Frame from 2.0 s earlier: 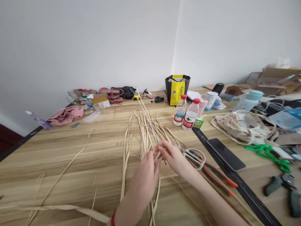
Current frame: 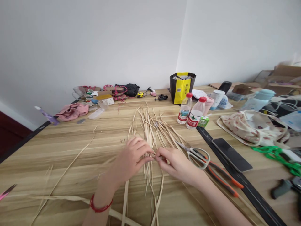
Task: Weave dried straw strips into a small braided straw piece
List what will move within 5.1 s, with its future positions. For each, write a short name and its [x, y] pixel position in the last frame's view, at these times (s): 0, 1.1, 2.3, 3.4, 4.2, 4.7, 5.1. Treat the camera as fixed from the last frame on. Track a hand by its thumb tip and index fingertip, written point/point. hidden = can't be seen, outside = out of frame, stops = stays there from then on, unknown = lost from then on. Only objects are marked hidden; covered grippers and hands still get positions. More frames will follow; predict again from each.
braided straw piece on thin metal wires: [153, 156] [157, 148] [156, 150] [159, 167] [163, 162] [167, 143] [163, 158]
left hand: [152, 156]/[152, 157] [154, 152]/[155, 154] [156, 151]/[154, 157] [157, 152]/[159, 155] [149, 149]/[149, 150] [150, 151]/[152, 141] [150, 145]/[155, 142]
right hand: [158, 160]/[157, 163] [161, 153]/[155, 150] [159, 155]/[156, 156] [165, 166]/[164, 171] [167, 158]/[168, 165] [170, 138]/[167, 144] [163, 151]/[164, 158]

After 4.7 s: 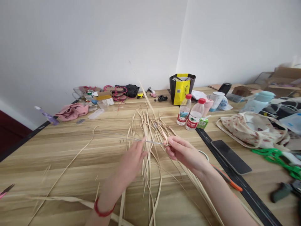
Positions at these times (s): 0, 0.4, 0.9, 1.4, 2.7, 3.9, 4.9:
braided straw piece on thin metal wires: [165, 144] [160, 160] [158, 147] [154, 149] [152, 151] [151, 146] [152, 152]
left hand: [148, 153]/[150, 142] [147, 147]/[152, 144] [156, 148]/[155, 150] [152, 148]/[153, 147] [152, 152]/[151, 153] [149, 153]/[148, 153] [143, 160]/[150, 157]
right hand: [167, 140]/[165, 145] [160, 152]/[161, 160] [163, 149]/[153, 140] [158, 155]/[151, 140] [156, 153]/[147, 146] [157, 158]/[148, 139] [156, 154]/[151, 137]

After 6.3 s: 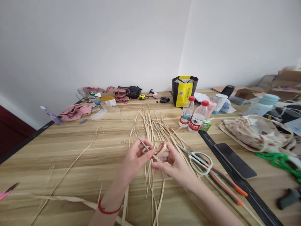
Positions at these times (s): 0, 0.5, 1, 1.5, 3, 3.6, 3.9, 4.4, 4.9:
braided straw piece on thin metal wires: [153, 156] [146, 165] [143, 160] [145, 162] [154, 159] [152, 158] [152, 157] [154, 162] [152, 158]
left hand: [156, 150]/[150, 148] [142, 140]/[145, 147] [136, 138]/[135, 148] [137, 139]/[135, 151] [150, 145]/[151, 152] [145, 141]/[146, 147] [151, 145]/[151, 151] [150, 145]/[150, 151] [143, 142]/[144, 149]
right hand: [153, 166]/[157, 154] [155, 165]/[156, 165] [170, 164]/[174, 167] [182, 159]/[186, 159] [161, 156]/[162, 160] [160, 161]/[161, 166] [155, 161]/[160, 164] [156, 163]/[160, 170] [157, 158]/[164, 165]

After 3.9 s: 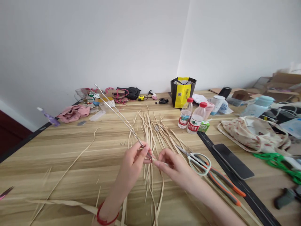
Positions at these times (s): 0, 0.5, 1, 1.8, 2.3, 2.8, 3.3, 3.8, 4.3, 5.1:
braided straw piece on thin metal wires: [151, 158] [153, 163] [151, 160] [156, 152] [159, 158] [163, 159] [163, 158] [160, 155] [154, 152] [165, 158]
left hand: [150, 147]/[151, 152] [149, 146]/[150, 152] [142, 144]/[143, 150] [159, 151]/[163, 154] [163, 163]/[165, 152] [166, 164]/[169, 159] [164, 160]/[166, 159] [162, 157]/[163, 158] [155, 146]/[158, 152] [166, 161]/[167, 164]
right hand: [155, 163]/[160, 166] [155, 165]/[159, 172] [157, 160]/[163, 166] [157, 155]/[161, 163] [162, 161]/[163, 159] [171, 158]/[171, 160] [171, 153]/[172, 156] [175, 154]/[171, 155] [163, 177]/[155, 176] [176, 149]/[175, 150]

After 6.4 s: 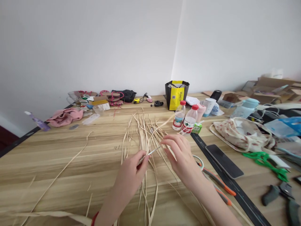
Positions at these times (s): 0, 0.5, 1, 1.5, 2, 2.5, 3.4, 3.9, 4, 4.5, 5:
braided straw piece on thin metal wires: [144, 157] [148, 155] [149, 157] [142, 151] [140, 148] [141, 146] [143, 149] [144, 148] [144, 148] [151, 151] [150, 153]
left hand: [150, 157]/[149, 166] [151, 155]/[155, 158] [151, 155]/[156, 155] [143, 145]/[147, 141] [143, 145]/[146, 139] [143, 146]/[145, 137] [145, 147]/[147, 144] [145, 147]/[147, 142] [145, 147]/[147, 142] [152, 152]/[153, 155] [149, 153]/[149, 159]
right hand: [169, 149]/[161, 143] [170, 158]/[160, 160] [168, 155]/[153, 153] [158, 168]/[143, 168] [162, 162]/[161, 154] [171, 150]/[173, 154] [169, 154]/[173, 157] [169, 149]/[173, 153] [169, 148]/[172, 152] [154, 154]/[156, 156] [149, 159]/[151, 155]

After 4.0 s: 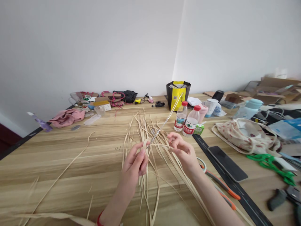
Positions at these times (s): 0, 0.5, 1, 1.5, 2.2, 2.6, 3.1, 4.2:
braided straw piece on thin metal wires: [145, 149] [153, 153] [152, 155] [156, 153] [150, 153] [148, 155] [150, 155] [156, 155]
left hand: [147, 149]/[149, 143] [154, 154]/[155, 157] [151, 155]/[151, 161] [145, 149]/[147, 155] [145, 157]/[143, 146] [150, 159]/[148, 151] [152, 162]/[152, 146] [157, 161]/[153, 160]
right hand: [171, 150]/[174, 154] [156, 157]/[158, 158] [151, 162]/[152, 157] [157, 156]/[160, 154] [155, 159]/[153, 159] [157, 158]/[151, 158] [157, 157]/[156, 162] [160, 155]/[159, 158]

